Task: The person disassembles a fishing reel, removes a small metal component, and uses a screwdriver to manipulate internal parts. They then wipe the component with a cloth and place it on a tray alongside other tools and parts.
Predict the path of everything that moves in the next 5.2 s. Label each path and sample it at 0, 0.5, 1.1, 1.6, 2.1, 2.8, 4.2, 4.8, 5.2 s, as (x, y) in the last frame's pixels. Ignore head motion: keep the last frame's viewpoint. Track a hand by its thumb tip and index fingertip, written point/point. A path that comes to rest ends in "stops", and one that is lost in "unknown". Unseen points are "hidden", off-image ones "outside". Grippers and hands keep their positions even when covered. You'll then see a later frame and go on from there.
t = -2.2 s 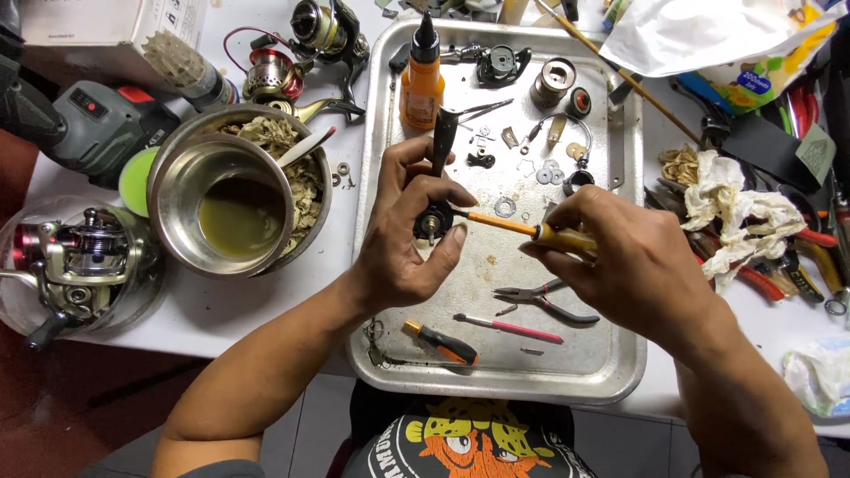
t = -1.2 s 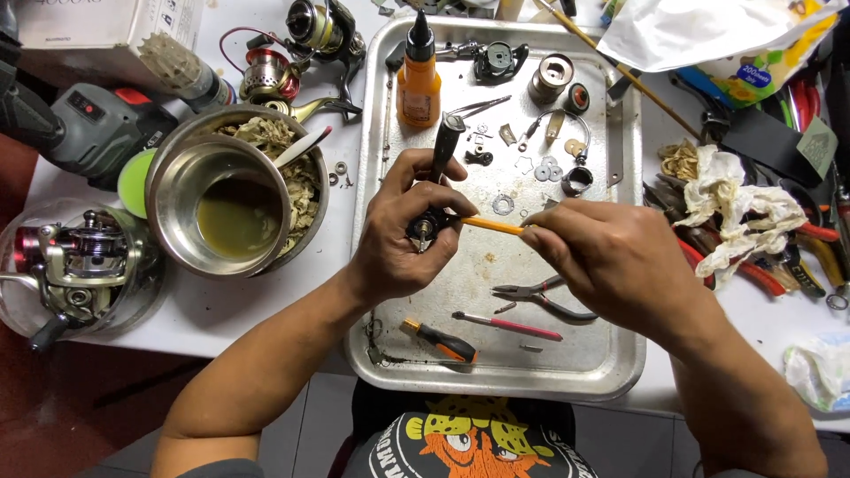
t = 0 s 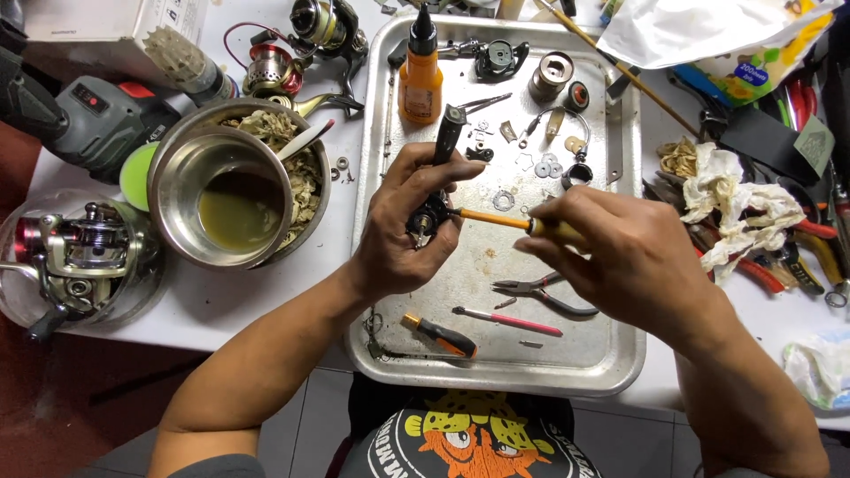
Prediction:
black fishing reel body: (429, 214) (429, 214) (430, 213) (428, 214) (426, 212) (435, 221) (476, 241) (479, 237) (428, 175)
screwdriver with orange shaft and yellow handle: (529, 226) (522, 226) (529, 226) (528, 229) (508, 224) (521, 233) (565, 171) (550, 162) (601, 136)
left hand: (451, 216)/(475, 165) (449, 215)/(475, 162) (453, 213)/(475, 159) (455, 215)/(474, 160) (450, 213)/(470, 159) (455, 227)/(479, 166) (461, 225)/(495, 201) (468, 224)/(503, 197) (412, 194)/(436, 123)
right hand: (519, 250)/(539, 225) (529, 235)/(529, 225) (511, 266)/(528, 213) (518, 258)/(546, 215) (511, 244)/(507, 216) (517, 254)/(517, 235) (533, 196)/(541, 205) (527, 170)/(521, 179) (590, 154)/(586, 162)

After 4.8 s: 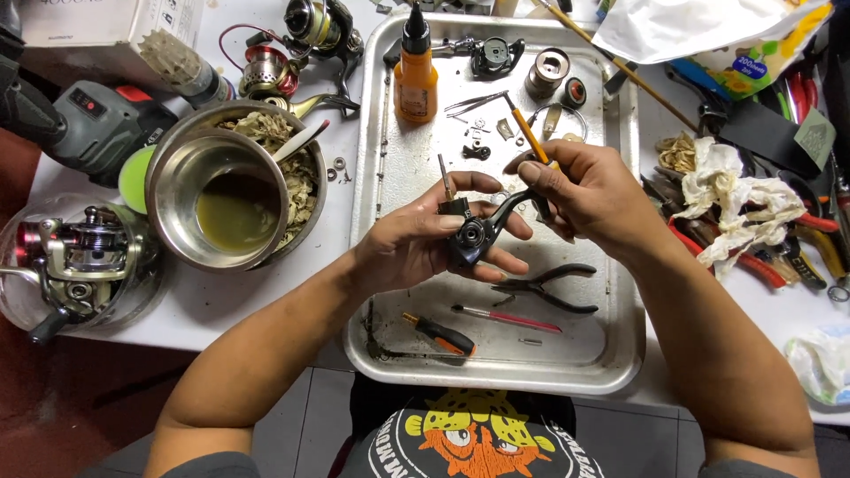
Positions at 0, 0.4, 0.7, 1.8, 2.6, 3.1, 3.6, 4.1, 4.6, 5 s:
black fishing reel body: (474, 235) (421, 174) (428, 181) (429, 186) (458, 202) (456, 200) (455, 197) (443, 192) stops
screwdriver with orange shaft and yellow handle: (545, 159) (596, 132) (617, 159) (599, 295) (558, 232) (522, 235) (512, 248) (520, 261) stops
left hand: (461, 223)/(497, 195) (405, 193)/(428, 122) (411, 198)/(433, 123) (409, 203)/(432, 129) (452, 240)/(474, 160) (453, 237)/(473, 166) (452, 233)/(473, 164) (443, 228)/(460, 172) (456, 238)/(452, 175) (455, 233)/(445, 179)
right hand: (521, 167)/(516, 176) (585, 150)/(581, 159) (614, 176)/(601, 172) (616, 291)/(634, 307) (510, 246)/(512, 236) (492, 239)/(482, 219) (484, 237)/(477, 226) (483, 250)/(467, 220) (487, 240)/(470, 222) (487, 257)/(467, 227)

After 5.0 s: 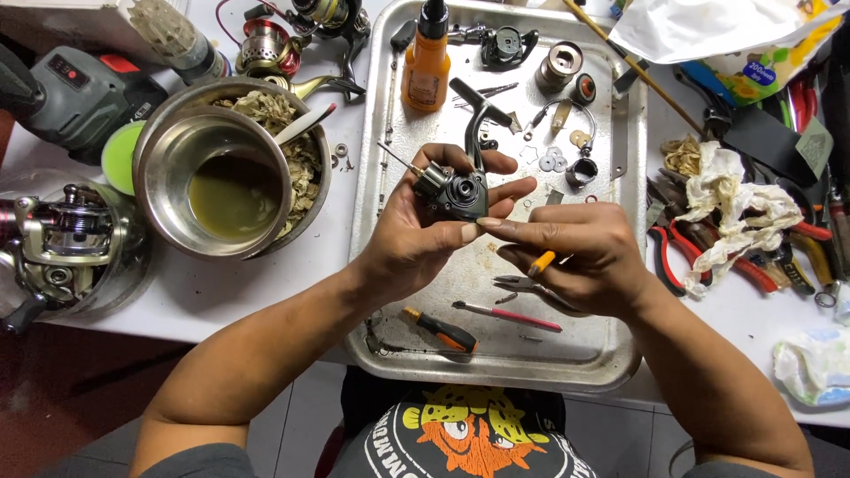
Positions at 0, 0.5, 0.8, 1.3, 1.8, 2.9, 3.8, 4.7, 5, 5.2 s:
black fishing reel body: (461, 189) (451, 186) (440, 180) (440, 180) (444, 185) (450, 182) (450, 180) (452, 181) (446, 178) (443, 180)
screwdriver with orange shaft and yellow handle: (543, 262) (550, 241) (539, 219) (544, 222) (543, 229) (552, 214) (552, 212) (528, 220) (539, 225) (522, 224)
left hand: (478, 230)/(468, 172) (469, 224)/(457, 171) (460, 215)/(450, 167) (458, 217)/(450, 167) (466, 216)/(464, 169) (477, 200)/(472, 164) (457, 220)/(472, 164) (471, 214)/(473, 160) (434, 233)/(462, 162) (452, 220)/(454, 164)
right hand: (504, 255)/(486, 224) (508, 261)/(490, 195) (552, 254)/(540, 211) (572, 241)/(545, 216) (574, 255)/(544, 220) (548, 229)/(570, 224) (541, 224)/(572, 224) (537, 228)/(553, 232) (533, 239)/(564, 234) (535, 230)/(541, 235)

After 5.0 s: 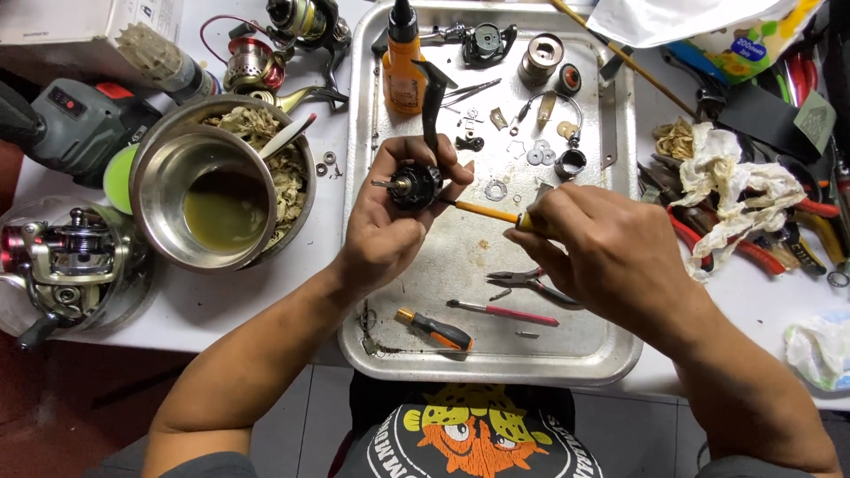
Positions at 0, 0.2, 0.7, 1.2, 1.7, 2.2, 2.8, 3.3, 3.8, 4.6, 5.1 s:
screwdriver with orange shaft and yellow handle: (519, 220) (503, 220) (517, 221) (512, 219) (514, 215) (508, 215) (497, 222) (495, 223) (504, 220) (499, 211) (499, 209)
left hand: (412, 234)/(430, 163) (427, 221)/(423, 166) (430, 221)/(419, 175) (429, 218)/(414, 175) (428, 220)/(415, 173) (424, 219)/(411, 172) (433, 222)/(413, 176) (429, 223)/(405, 181) (435, 222)/(414, 180) (430, 220)/(408, 172) (429, 217)/(405, 170)
right hand: (514, 235)/(545, 228) (515, 226)/(525, 230) (499, 254)/(522, 201) (520, 230)/(542, 224) (504, 227)/(536, 221) (492, 231)/(521, 226) (506, 222)/(491, 226) (503, 229)/(486, 228) (512, 221)/(495, 207) (511, 220)/(500, 211) (510, 215)/(501, 210)

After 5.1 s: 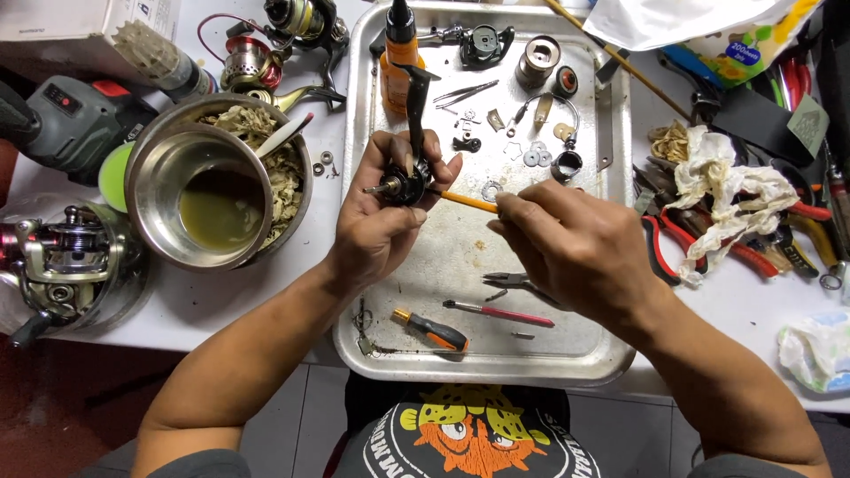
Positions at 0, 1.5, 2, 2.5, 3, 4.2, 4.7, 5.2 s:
black fishing reel body: (406, 179) (407, 182) (413, 188) (414, 190) (407, 174) (463, 215) (468, 233) (464, 225)
screwdriver with orange shaft and yellow handle: (495, 208) (496, 217) (501, 223) (502, 225) (508, 224) (493, 221) stops
left hand: (426, 216)/(403, 169) (429, 214)/(403, 169) (432, 223)/(411, 176) (433, 223)/(414, 177) (430, 204)/(409, 161) (481, 232)/(487, 189) (483, 248)/(483, 211) (479, 243)/(478, 193)
right hand: (506, 215)/(498, 210) (497, 229)/(502, 220) (502, 235)/(505, 222) (497, 238)/(501, 221) (505, 238)/(505, 218) (542, 216)/(543, 188) (510, 230)/(515, 227) (506, 224)/(502, 209)

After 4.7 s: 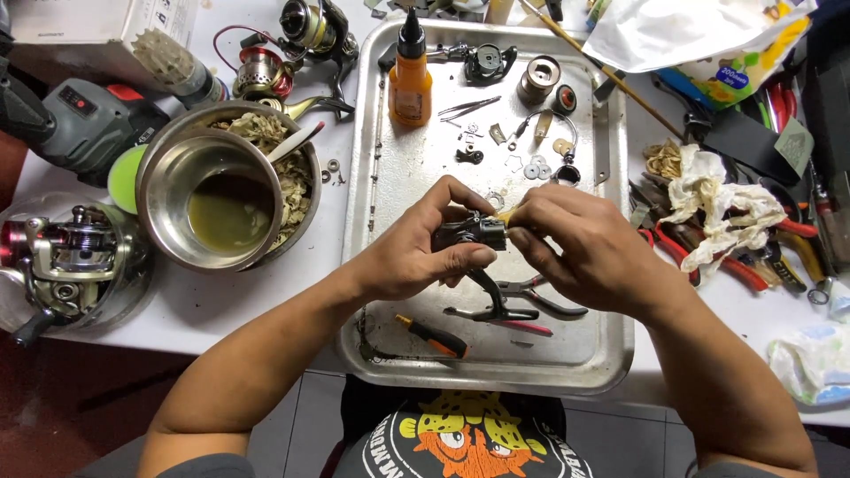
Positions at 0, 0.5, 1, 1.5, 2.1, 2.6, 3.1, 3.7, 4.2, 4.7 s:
black fishing reel body: (473, 239) (468, 232) (469, 229) (469, 225) (397, 168) (397, 177) (430, 257) (466, 258) (468, 269) (467, 269)
left hand: (487, 254)/(487, 218) (482, 248)/(482, 201) (487, 244)/(486, 201) (483, 241)/(480, 193) (377, 154)/(396, 129) (381, 128)/(414, 166) (461, 196)/(451, 218) (491, 284)/(483, 237) (484, 272)/(490, 229) (484, 275)/(494, 225)
right hand: (513, 236)/(518, 234) (509, 231)/(504, 218) (513, 215)/(510, 229) (516, 205)/(507, 217) (535, 195)/(540, 189) (517, 216)/(524, 203) (528, 217)/(528, 209) (525, 212)/(521, 196) stops

